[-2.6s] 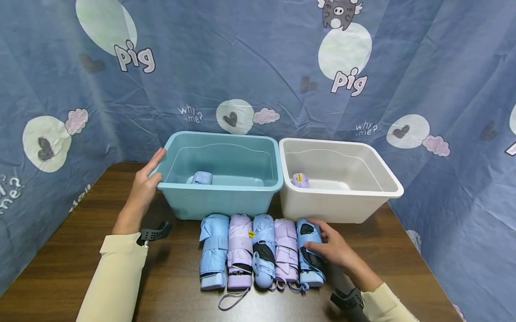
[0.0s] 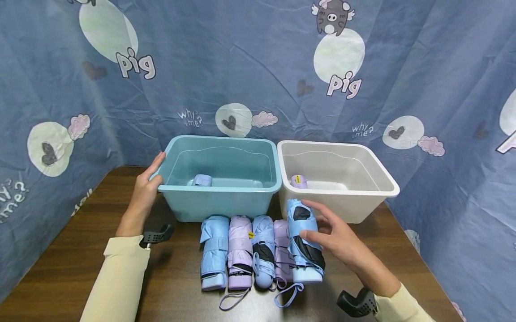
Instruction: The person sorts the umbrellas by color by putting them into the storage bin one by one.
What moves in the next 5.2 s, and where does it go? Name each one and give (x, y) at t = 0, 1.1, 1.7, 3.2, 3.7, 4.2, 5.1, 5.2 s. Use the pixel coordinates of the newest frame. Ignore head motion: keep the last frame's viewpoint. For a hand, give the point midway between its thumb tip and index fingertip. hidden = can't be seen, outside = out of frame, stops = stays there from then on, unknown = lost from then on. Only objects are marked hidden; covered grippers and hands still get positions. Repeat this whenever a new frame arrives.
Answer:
blue and black folded umbrella with a flat handle: (305, 241) (282, 205) (266, 185) (227, 152) (223, 155) (223, 165) (229, 173) (230, 174)
right hand: (295, 215) (274, 181) (257, 163) (226, 135) (224, 139) (219, 148) (220, 161) (220, 161)

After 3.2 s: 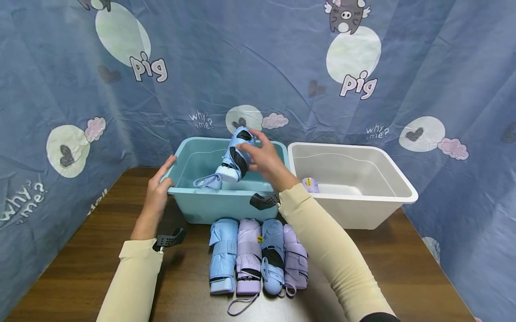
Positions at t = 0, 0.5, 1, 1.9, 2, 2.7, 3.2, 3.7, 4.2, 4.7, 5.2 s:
blue and black folded umbrella with a flat handle: (236, 155) (233, 157) (233, 167) (239, 176) (239, 176) (241, 180) (225, 182) stops
right hand: (236, 137) (234, 141) (229, 150) (230, 163) (230, 163) (231, 170) (221, 165) (222, 163) (224, 158) (235, 162) (249, 163)

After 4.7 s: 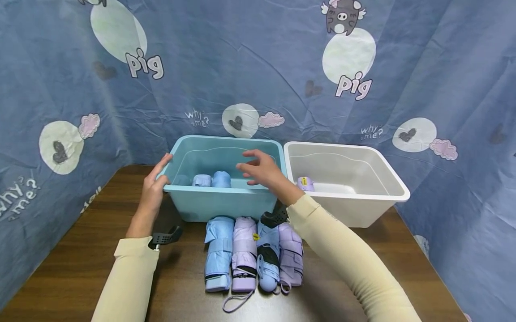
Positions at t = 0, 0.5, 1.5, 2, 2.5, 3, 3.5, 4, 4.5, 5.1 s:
right hand: (232, 160) (245, 161) (276, 202) (284, 223) (289, 233) (288, 233) (283, 235) (278, 237) stops

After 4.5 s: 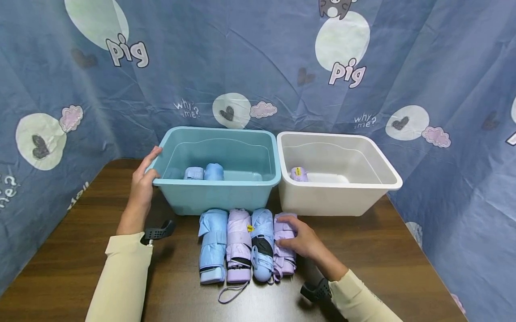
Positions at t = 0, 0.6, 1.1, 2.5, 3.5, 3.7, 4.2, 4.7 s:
lilac folded umbrella: (285, 244) (285, 245) (294, 246) (325, 236) (344, 226) (346, 223) (353, 198) (351, 172)
right hand: (270, 231) (272, 230) (281, 232) (316, 216) (334, 201) (337, 199) (345, 175) (346, 152)

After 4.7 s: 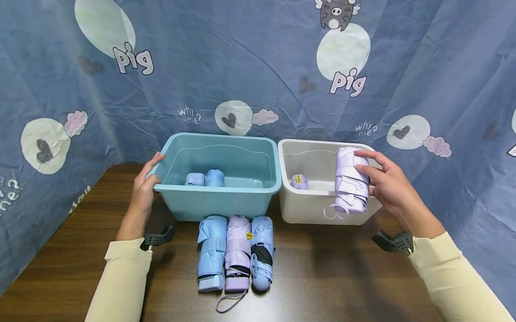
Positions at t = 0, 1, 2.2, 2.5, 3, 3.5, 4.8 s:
lilac folded umbrella: (352, 180) (343, 162) (336, 172) (336, 175) (333, 180) (313, 184) (313, 184)
right hand: (346, 159) (341, 145) (329, 157) (327, 162) (325, 167) (325, 162) (326, 154)

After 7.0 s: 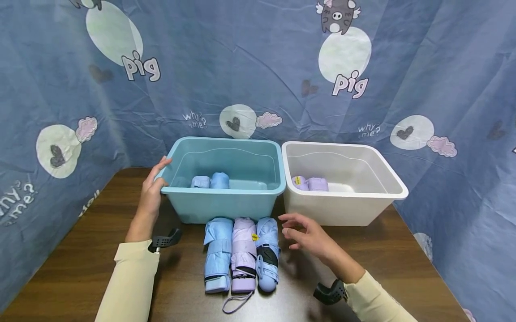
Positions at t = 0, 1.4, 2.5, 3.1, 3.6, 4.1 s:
right hand: (273, 224) (259, 226) (258, 229) (261, 229) (264, 227) (263, 224)

